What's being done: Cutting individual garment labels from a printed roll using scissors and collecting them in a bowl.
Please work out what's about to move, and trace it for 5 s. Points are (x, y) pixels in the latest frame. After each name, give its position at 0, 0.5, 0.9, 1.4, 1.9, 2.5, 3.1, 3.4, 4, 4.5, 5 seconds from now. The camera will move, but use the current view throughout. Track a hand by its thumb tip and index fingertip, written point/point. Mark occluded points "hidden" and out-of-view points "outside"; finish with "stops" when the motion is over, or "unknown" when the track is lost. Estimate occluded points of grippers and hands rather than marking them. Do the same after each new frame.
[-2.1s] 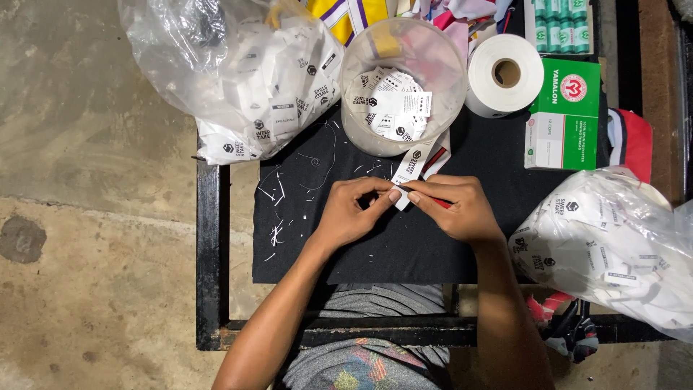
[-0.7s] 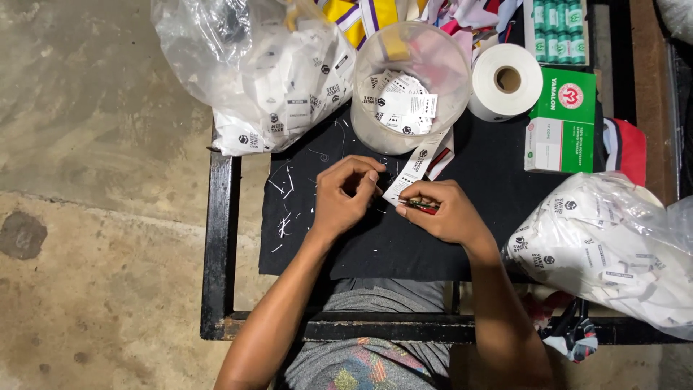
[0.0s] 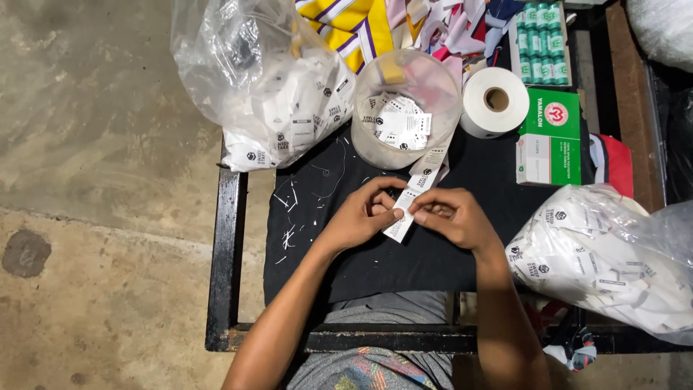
red and green thread snips: (439, 209) (461, 183) (452, 188) (454, 201) (480, 169) (490, 177) (431, 201) (420, 207) (422, 203) (424, 205) (423, 208)
printed white label strip: (413, 197) (415, 201) (417, 208) (414, 207) (413, 212) (395, 199) (393, 195) (390, 200) (383, 200) stops
left hand: (399, 214)/(403, 184) (404, 225)/(407, 188) (405, 238)/(414, 203) (403, 231)/(399, 229) (410, 243)/(403, 243) (387, 216)/(380, 213) (388, 204)/(385, 195) (389, 207)/(393, 193) (386, 205)/(386, 185) (389, 208)/(394, 186) (391, 210)/(398, 191)
right hand: (411, 216)/(410, 212) (432, 176)/(445, 181) (424, 186)/(437, 188) (425, 207)/(433, 207) (466, 159)/(460, 169) (474, 161)/(463, 171) (405, 189)/(418, 213) (398, 206)/(396, 202) (408, 207)/(399, 200) (412, 210)/(403, 205) (407, 211)/(398, 210)

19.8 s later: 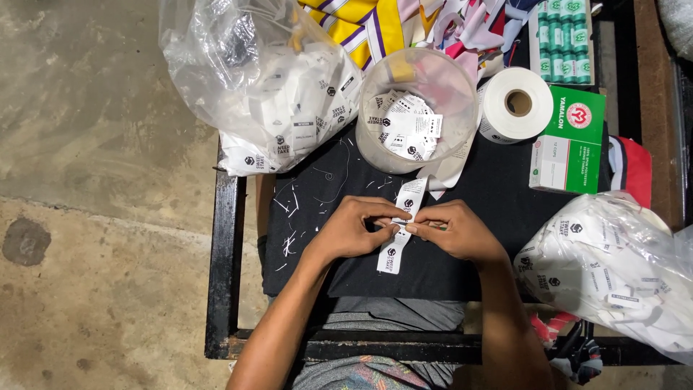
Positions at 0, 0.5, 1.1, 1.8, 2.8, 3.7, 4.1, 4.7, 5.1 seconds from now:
red and green thread snips: (427, 224) (426, 225) (427, 226) (433, 224) (445, 208) (489, 140) (455, 96) (511, 159) (517, 160)
printed white label strip: (403, 218) (403, 217) (403, 217) (401, 195) (384, 175) (425, 201) (428, 206) (430, 208) (420, 205)
single white garment label: hidden hidden hidden (390, 244) (411, 212) (445, 130) hidden hidden hidden
left hand: (397, 228)/(410, 217) (398, 228)/(411, 217) (397, 230)/(410, 218) (389, 224)/(403, 205) (382, 193)/(381, 175) (384, 215)/(392, 214) (391, 225)/(398, 212) (401, 248)/(410, 240) (396, 240)/(408, 229)
right hand: (413, 228)/(410, 235) (410, 227)/(411, 234) (411, 230)/(409, 235) (418, 232)/(410, 223) (421, 221)/(421, 214) (451, 140)/(460, 128) (442, 107)/(435, 93) (497, 148)/(487, 149) (500, 152)/(504, 141)

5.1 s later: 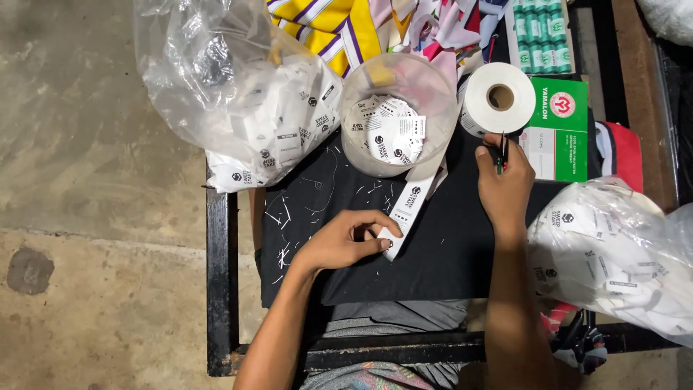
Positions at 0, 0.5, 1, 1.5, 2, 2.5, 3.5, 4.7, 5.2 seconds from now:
red and green thread snips: (501, 155) (505, 155) (525, 163) (418, 214) (412, 213) (415, 220) (417, 229) (424, 220) (425, 220)
printed white label strip: (407, 208) (398, 227) (393, 226) (376, 203) (374, 203) (376, 206) (394, 217) (387, 217) (387, 217)
left hand: (386, 245)/(397, 233) (378, 276)/(389, 282) (381, 269)/(393, 266) (378, 225)/(381, 208) (378, 225)/(384, 203) (376, 232)/(386, 189) (386, 241)/(393, 219) (387, 230)/(395, 206) (387, 231)/(395, 206)
right hand: (484, 148)/(486, 138) (487, 150)/(497, 134) (512, 149)/(515, 134) (406, 216)/(392, 212) (406, 220)/(389, 211) (408, 224)/(396, 221) (414, 233)/(401, 233) (413, 222)/(402, 225) (414, 223)/(403, 227)

